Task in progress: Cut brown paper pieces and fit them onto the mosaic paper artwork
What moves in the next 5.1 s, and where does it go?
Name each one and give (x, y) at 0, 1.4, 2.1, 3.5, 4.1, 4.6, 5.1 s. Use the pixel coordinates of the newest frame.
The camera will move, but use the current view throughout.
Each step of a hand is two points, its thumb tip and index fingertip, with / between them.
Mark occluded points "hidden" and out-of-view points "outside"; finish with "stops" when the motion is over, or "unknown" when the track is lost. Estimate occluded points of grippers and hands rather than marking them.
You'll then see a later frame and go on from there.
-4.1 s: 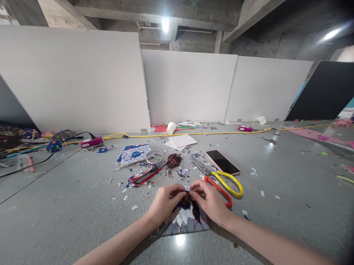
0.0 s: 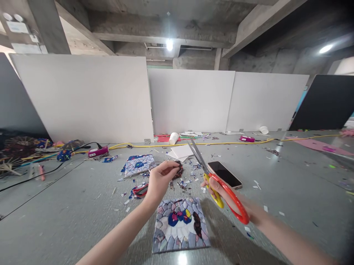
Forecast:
scissors with red and yellow handles: (213, 179) (206, 192) stops
small dark brown paper piece: (178, 168) (177, 167) (177, 167) (172, 164) (175, 168) (177, 169) (178, 170)
left hand: (179, 168)/(180, 166) (178, 168)/(178, 166) (177, 168)/(178, 165) (172, 167)/(173, 162) (175, 170)/(176, 165) (177, 170)/(177, 166) (179, 172)/(180, 167)
right hand: (210, 179)/(211, 190) (201, 194)/(207, 203) (201, 192)/(207, 201) (204, 190)/(210, 203) stops

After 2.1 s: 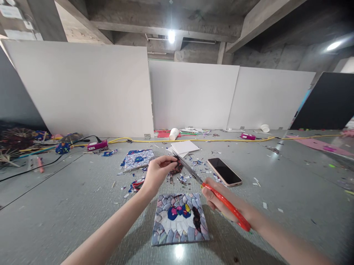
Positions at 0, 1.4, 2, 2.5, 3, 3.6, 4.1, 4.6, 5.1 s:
scissors with red and yellow handles: (207, 187) (209, 186) (210, 186) (209, 186) (209, 186) (209, 182) (210, 192) (209, 196) (209, 196)
smartphone in a pink case: (225, 172) (225, 172) (225, 172) (225, 172) (225, 172) (225, 172) (225, 172) (221, 169) (212, 169)
left hand: (178, 163)/(178, 160) (172, 162)/(173, 158) (176, 165)/(176, 161) (177, 165)/(177, 161) (179, 167)/(180, 163) (179, 167)/(179, 163) (181, 171)/(180, 168) stops
right hand: (201, 187)/(207, 197) (204, 186)/(210, 198) (204, 186)/(209, 199) (203, 187)/(209, 200) (203, 186)/(210, 199) (203, 186)/(211, 188) (207, 191)/(213, 191) (215, 174)/(225, 163) (207, 171)/(218, 166)

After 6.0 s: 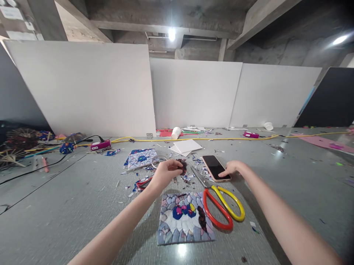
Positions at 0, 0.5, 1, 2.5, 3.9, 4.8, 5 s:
smartphone in a pink case: (216, 168) (217, 168) (217, 168) (215, 167) (217, 207) stops
small dark brown paper piece: (184, 167) (184, 168) (189, 173) (185, 173) (173, 171) stops
left hand: (183, 171)/(183, 168) (183, 172)/(184, 168) (188, 177)/(191, 172) (186, 175)/(188, 172) (172, 170)/(175, 169) (172, 173)/(175, 171) (172, 173)/(175, 171)
right hand: (219, 177)/(228, 177) (208, 152)/(210, 159) (189, 175)/(189, 176) (212, 170)/(221, 161) (222, 169)/(211, 169) (217, 180)/(207, 176) (221, 190)/(207, 173)

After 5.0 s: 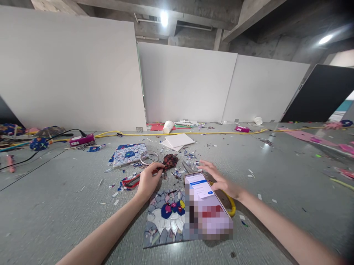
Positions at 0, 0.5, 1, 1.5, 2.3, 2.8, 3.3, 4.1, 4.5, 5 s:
scissors with red and yellow handles: (213, 188) (213, 188) (213, 188) (213, 188) (203, 189) (207, 188) (213, 186) (212, 190) (204, 211) (203, 208)
smartphone in a pink case: (207, 203) (207, 203) (203, 204) (208, 165) (213, 168) stops
small dark brown paper piece: (163, 169) (163, 169) (162, 170) (162, 170) (172, 176) (170, 185) (170, 182) (176, 178) (179, 189) (164, 179)
left hand: (161, 170)/(165, 168) (161, 170)/(165, 168) (161, 171)/(166, 168) (161, 171)/(165, 168) (170, 177)/(174, 175) (167, 188)/(171, 184) (170, 187)/(171, 178) (180, 184)/(181, 178) (188, 193)/(189, 186) (164, 178)/(166, 178)
right hand: (212, 186)/(198, 168) (211, 170)/(206, 157) (195, 205)/(202, 175) (201, 171)/(211, 149) (212, 203)/(206, 189) unknown

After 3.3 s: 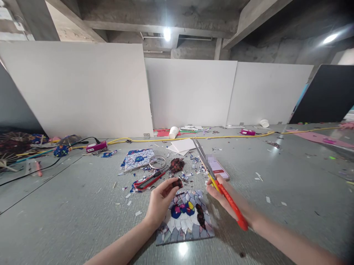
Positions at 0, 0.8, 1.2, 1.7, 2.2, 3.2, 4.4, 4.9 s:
scissors with red and yellow handles: (218, 185) (217, 186) (210, 204) (210, 202) (210, 199) (215, 198) (215, 198) (214, 184)
small dark brown paper piece: (178, 183) (184, 179) (188, 188) (173, 180) (161, 173) (175, 183) (175, 181) (175, 171)
left hand: (178, 187)/(179, 179) (188, 184)/(189, 179) (196, 192)/(196, 186) (173, 180)/(175, 180) (168, 177)/(172, 166) (176, 185)/(180, 185) (176, 183)/(179, 180) (176, 174)/(177, 172)
right hand: (208, 187)/(211, 188) (211, 187)/(209, 197) (198, 214)/(193, 197) (197, 212)/(199, 205) (197, 204)/(204, 202) (221, 203)/(223, 212) (218, 199)/(223, 200) (219, 191)/(219, 186)

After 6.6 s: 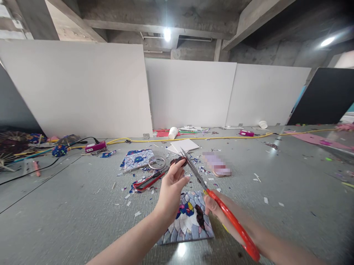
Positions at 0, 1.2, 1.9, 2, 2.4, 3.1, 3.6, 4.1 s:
scissors with red and yellow handles: (212, 195) (214, 195) (215, 194) (215, 194) (216, 194) (215, 195) (216, 184) (219, 185)
small dark brown paper piece: (178, 161) (178, 161) (178, 162) (178, 162) (178, 163) (177, 164) (182, 172) (197, 198)
left hand: (190, 178)/(184, 159) (190, 177)/(186, 159) (185, 174)/(185, 161) (185, 173)/(185, 161) (182, 171)/(183, 161) (180, 170)/(181, 164) (184, 176)/(182, 172) (197, 201)/(200, 191)
right hand: (204, 194)/(209, 213) (205, 192)/(217, 212) (206, 191)/(219, 210) (205, 192)/(220, 211) (204, 195)/(221, 209) (204, 197)/(223, 211) (212, 183)/(213, 199) (203, 199)/(206, 196)

